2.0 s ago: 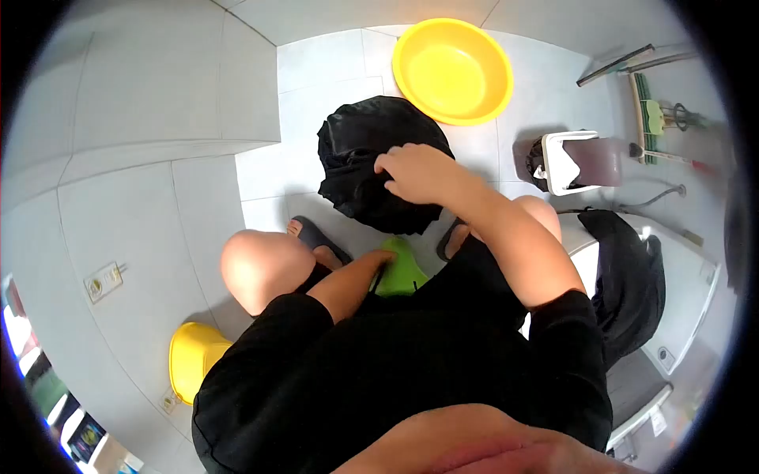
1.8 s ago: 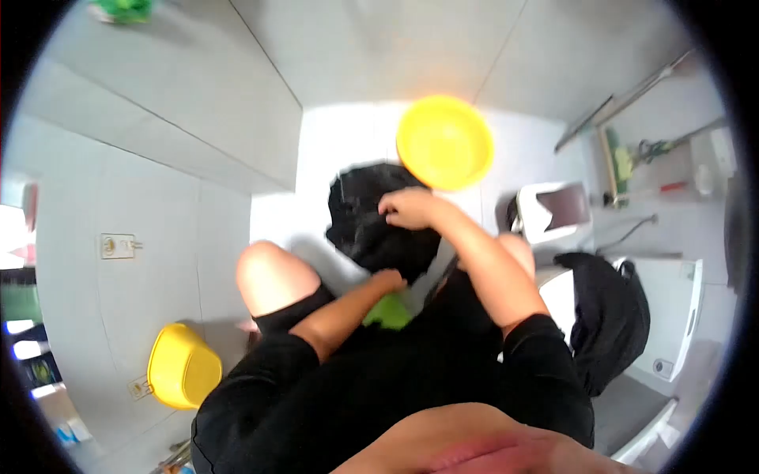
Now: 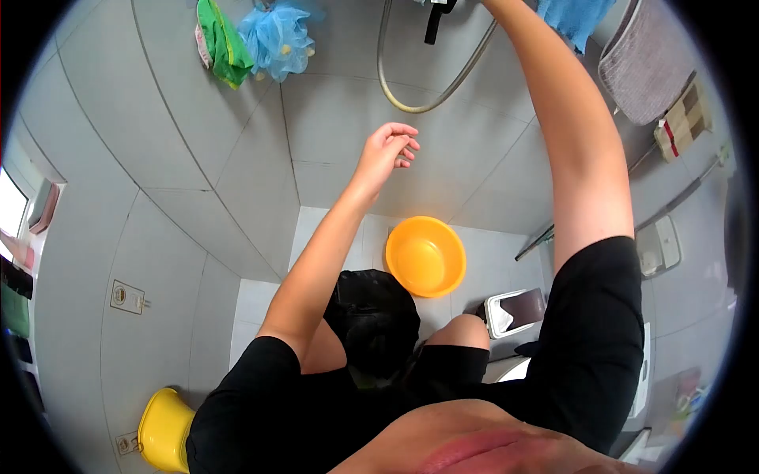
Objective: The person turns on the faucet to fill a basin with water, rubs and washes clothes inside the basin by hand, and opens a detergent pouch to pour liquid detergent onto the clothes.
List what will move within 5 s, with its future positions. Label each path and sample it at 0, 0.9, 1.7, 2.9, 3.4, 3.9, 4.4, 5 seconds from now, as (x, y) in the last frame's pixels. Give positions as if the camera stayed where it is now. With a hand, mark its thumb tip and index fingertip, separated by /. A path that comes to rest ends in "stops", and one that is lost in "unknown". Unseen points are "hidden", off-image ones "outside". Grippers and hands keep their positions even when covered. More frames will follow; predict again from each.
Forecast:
metal shower hose: (415, 109) (415, 109) (413, 109) (420, 112) (414, 111) (382, 60) (349, 61) (376, 97)
left hand: (408, 137)/(416, 135) (416, 185)/(424, 188) (398, 222)/(405, 223) (391, 238)/(397, 238) (389, 238)/(396, 238) (375, 235)/(385, 236) (366, 237)/(374, 236) (368, 240)/(376, 241)
right hand: outside (468, 10)/(471, 6) (455, 38)/(466, 30) (464, 51)/(479, 42) (464, 10)/(472, 9) unknown

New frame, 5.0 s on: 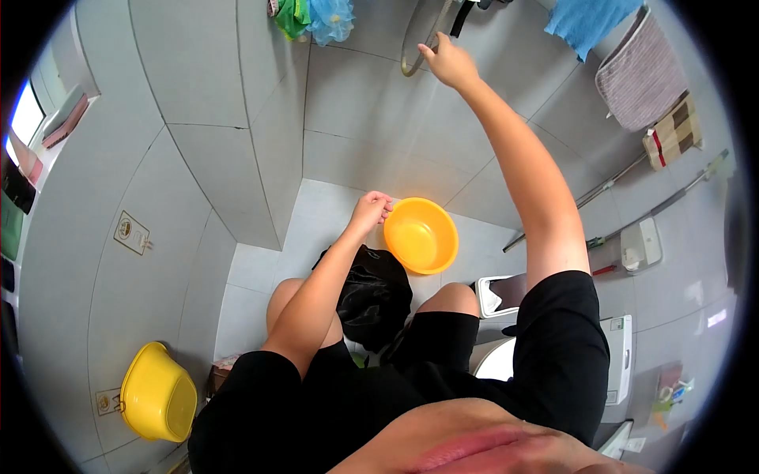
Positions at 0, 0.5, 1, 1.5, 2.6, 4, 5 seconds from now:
black clothes: (371, 296) (371, 296) (371, 296) (365, 295) (361, 292) (357, 274) (363, 280)
red plastic basin: hidden hidden hidden hidden (365, 285) (359, 267) (362, 267)
left hand: (384, 198)/(390, 201) (392, 201)/(397, 204) (385, 246)/(388, 248) (368, 290)/(364, 290) (358, 312)/(361, 279) (347, 238)/(340, 239) (352, 276)/(351, 261)
right hand: (418, 48)/(437, 36) (433, 90)/(455, 71) (401, 268)/(397, 265) (390, 299)/(389, 292) (369, 293)/(372, 278) (361, 280)/(364, 266) (356, 262)/(354, 253)

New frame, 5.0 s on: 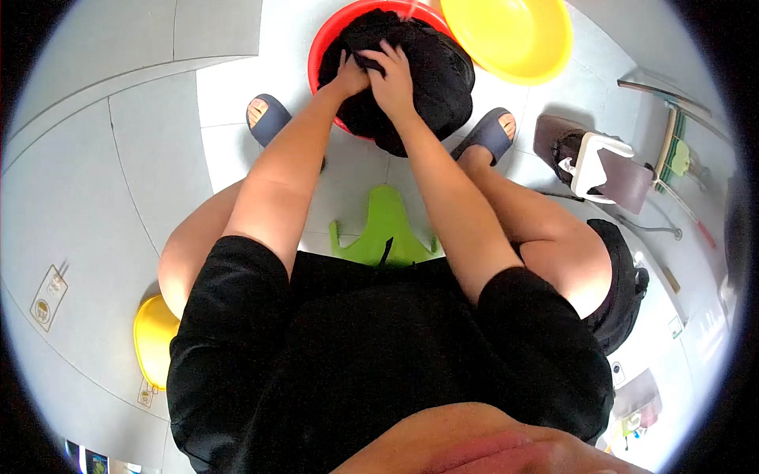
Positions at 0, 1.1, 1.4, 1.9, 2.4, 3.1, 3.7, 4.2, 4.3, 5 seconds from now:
black clothes: (397, 81) (395, 76) (389, 77) (384, 70) (385, 64) (396, 66) (403, 79) stops
left hand: (379, 75)/(376, 48) (353, 58)/(339, 52) (374, 86)/(357, 55) (359, 96)/(384, 58) (377, 98)/(388, 56) (370, 68)/(376, 29) unknown
right hand: (376, 66)/(370, 51) (461, 101)/(468, 97) (408, 72)/(427, 60) (411, 46)/(425, 41) (397, 56)/(421, 36) (426, 48)/(433, 20) unknown

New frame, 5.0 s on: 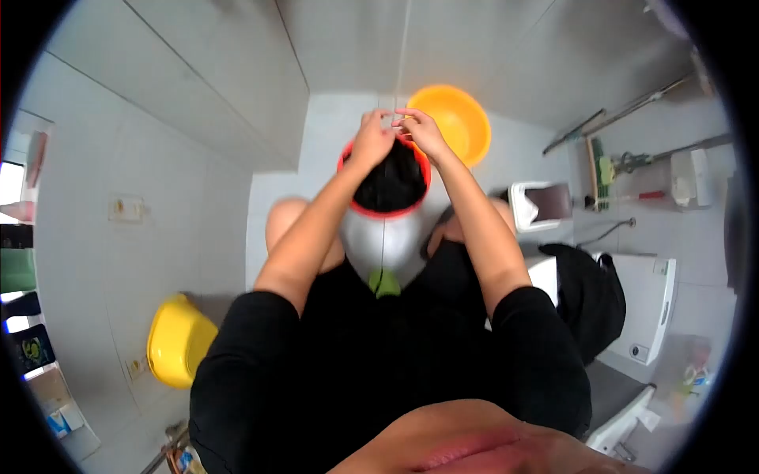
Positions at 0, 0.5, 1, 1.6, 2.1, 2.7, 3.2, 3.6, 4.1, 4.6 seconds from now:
left hand: (389, 129)/(387, 112) (370, 198)/(367, 189) (380, 211)/(382, 204) (369, 198)/(373, 191) (367, 211)/(366, 208) (375, 208)/(373, 203) (371, 206)/(369, 201) (368, 203)/(367, 200) (383, 169)/(386, 163) (337, 227)/(357, 216)
right hand: (403, 120)/(396, 114) (403, 197)/(403, 186) (386, 221)/(388, 215) (327, 321)/(317, 325) (308, 349)/(309, 366) (300, 344)/(309, 358) (305, 354)/(310, 369) (303, 352)/(273, 324) (350, 266)/(333, 255) (621, 237)/(605, 200)

